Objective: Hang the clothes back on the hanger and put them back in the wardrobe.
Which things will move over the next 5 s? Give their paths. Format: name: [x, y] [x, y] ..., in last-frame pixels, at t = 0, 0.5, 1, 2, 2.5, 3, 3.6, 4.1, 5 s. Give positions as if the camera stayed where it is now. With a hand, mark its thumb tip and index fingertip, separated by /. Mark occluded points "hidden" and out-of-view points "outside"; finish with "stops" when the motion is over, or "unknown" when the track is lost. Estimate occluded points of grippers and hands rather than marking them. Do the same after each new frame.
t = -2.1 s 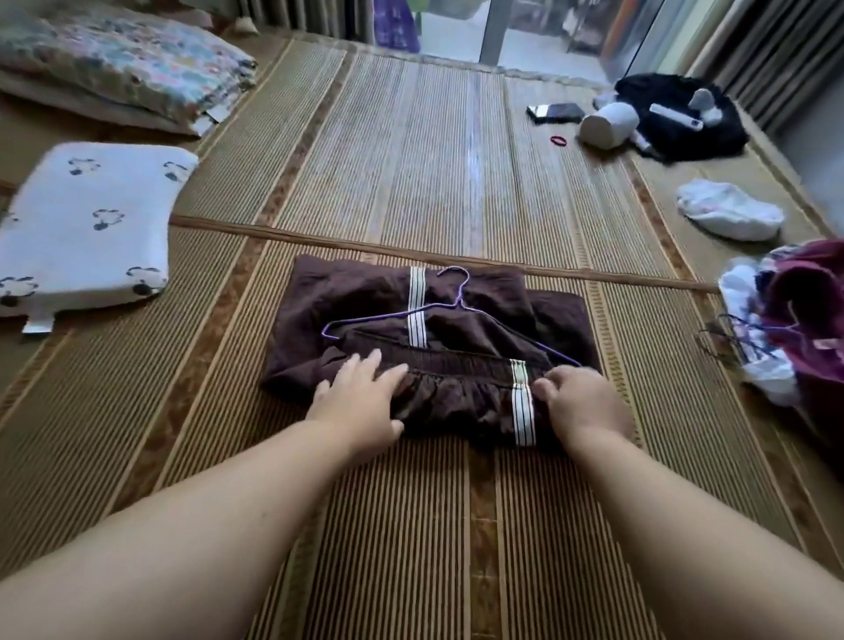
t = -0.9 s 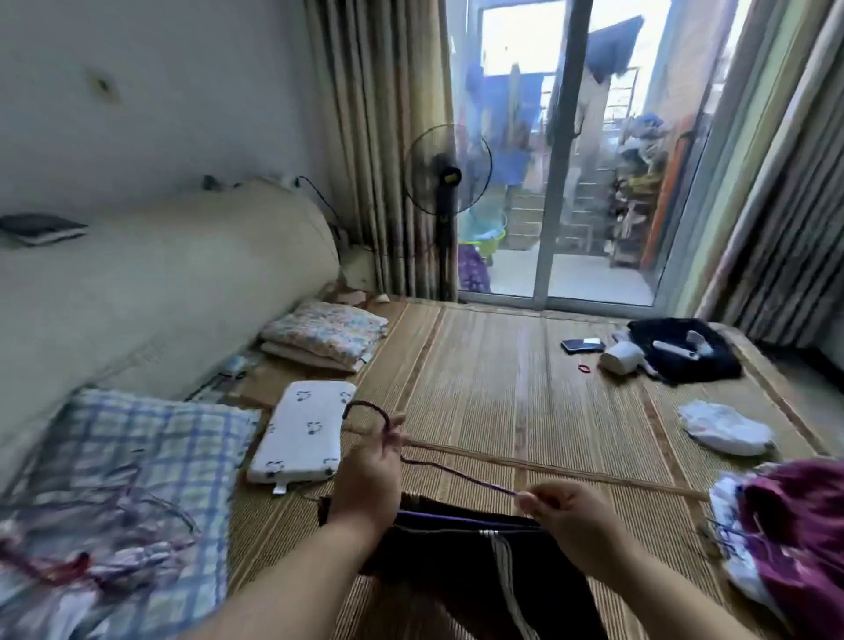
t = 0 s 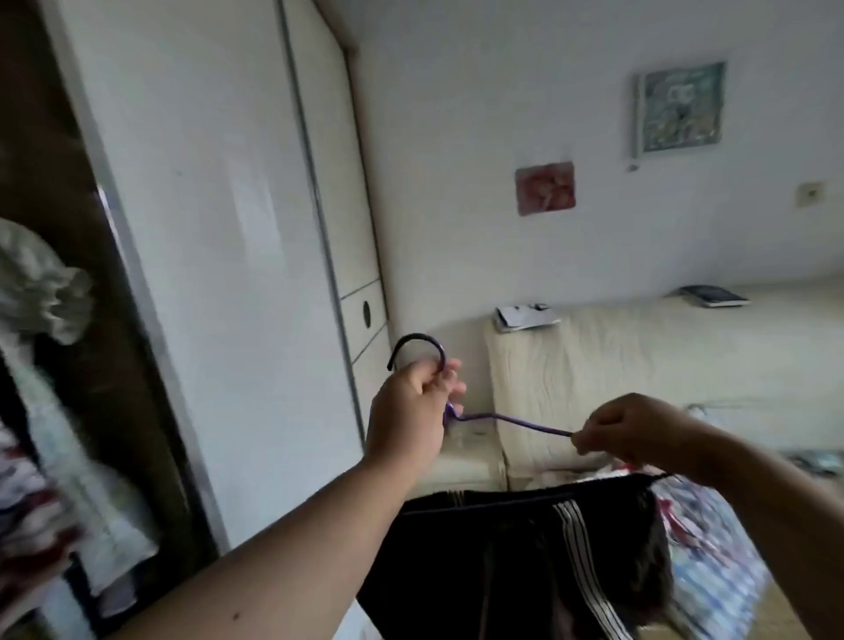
brown striped trousers on purple hanger: [514, 554] [206, 558] hidden hidden hidden hidden hidden hidden hidden
bunch of hangers with white and red tops: [679, 515] [679, 515] [679, 515] [679, 515] [679, 515] [679, 515] [679, 515] [679, 515] [629, 487]
left hand: [450, 364]/[467, 367] [80, 330]/[103, 329] outside outside outside [389, 544]/[358, 435] [572, 582]/[559, 524] [584, 477]/[596, 451] [639, 449]/[653, 445]
right hand: [567, 443]/[582, 456] [299, 404]/[325, 423] outside outside outside [378, 556]/[378, 431] [652, 608]/[653, 543] [629, 504]/[647, 481] [657, 474]/[677, 467]

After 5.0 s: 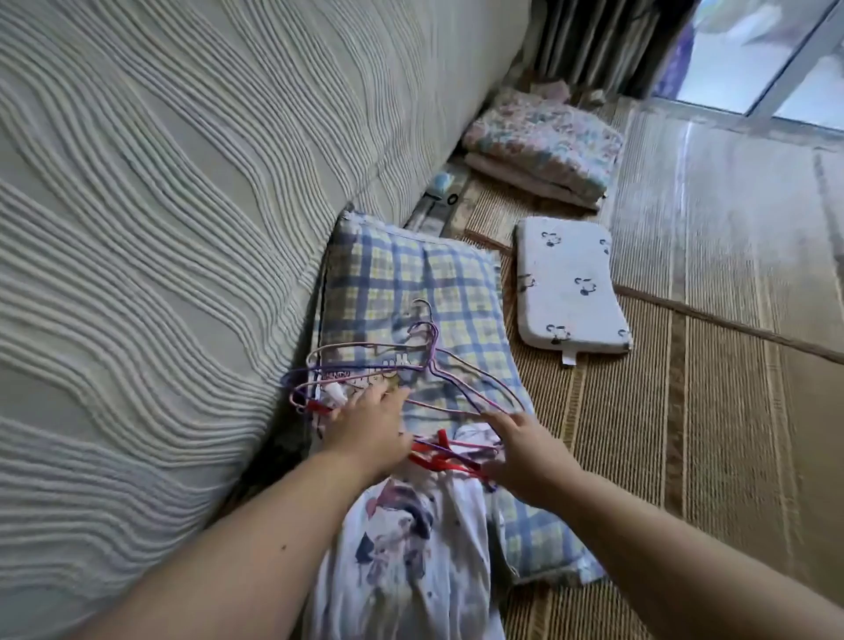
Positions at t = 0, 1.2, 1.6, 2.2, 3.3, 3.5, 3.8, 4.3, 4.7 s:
bunch of hangers with white and red tops: [409, 475] [451, 442] outside hidden hidden hidden hidden hidden hidden
left hand: [409, 428]/[408, 382] [462, 303]/[469, 293] unknown
right hand: [477, 459]/[476, 403] [480, 383]/[495, 405] outside unknown

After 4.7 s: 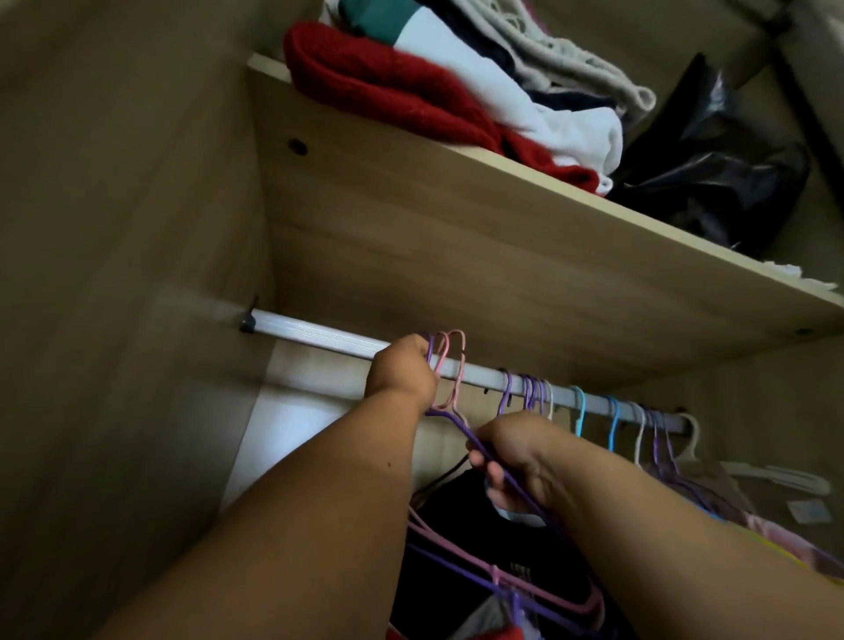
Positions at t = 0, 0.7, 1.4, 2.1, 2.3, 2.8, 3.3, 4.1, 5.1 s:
bunch of hangers with white and red tops: [494, 567] outside hidden hidden hidden hidden hidden hidden hidden
left hand: [431, 369]/[436, 359] [516, 412]/[504, 373] unknown
right hand: [475, 434]/[469, 454] [574, 470]/[589, 415] unknown

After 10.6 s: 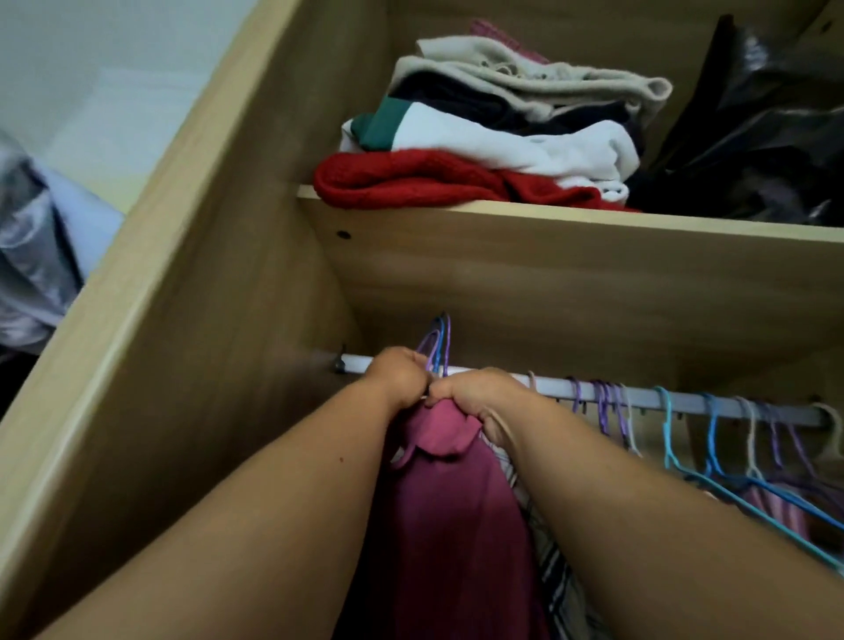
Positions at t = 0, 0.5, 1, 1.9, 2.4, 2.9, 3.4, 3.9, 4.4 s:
bunch of magenta, plaid and white shirts on hangers: [455, 528] [434, 539] [455, 564] outside outside outside outside outside hidden
white sliding wardrobe door: hidden hidden hidden outside outside hidden outside outside [740, 463]
left hand: [433, 374]/[435, 371] [407, 412]/[411, 412] [421, 381]/[406, 375] outside outside outside outside/[676, 608] outside/[182, 418] outside/[30, 395]
right hand: [425, 404]/[429, 396] [414, 425]/[413, 433] [474, 412]/[471, 412] outside outside outside [642, 594]/[706, 384] [402, 605]/[452, 456] [234, 623]/[335, 468]

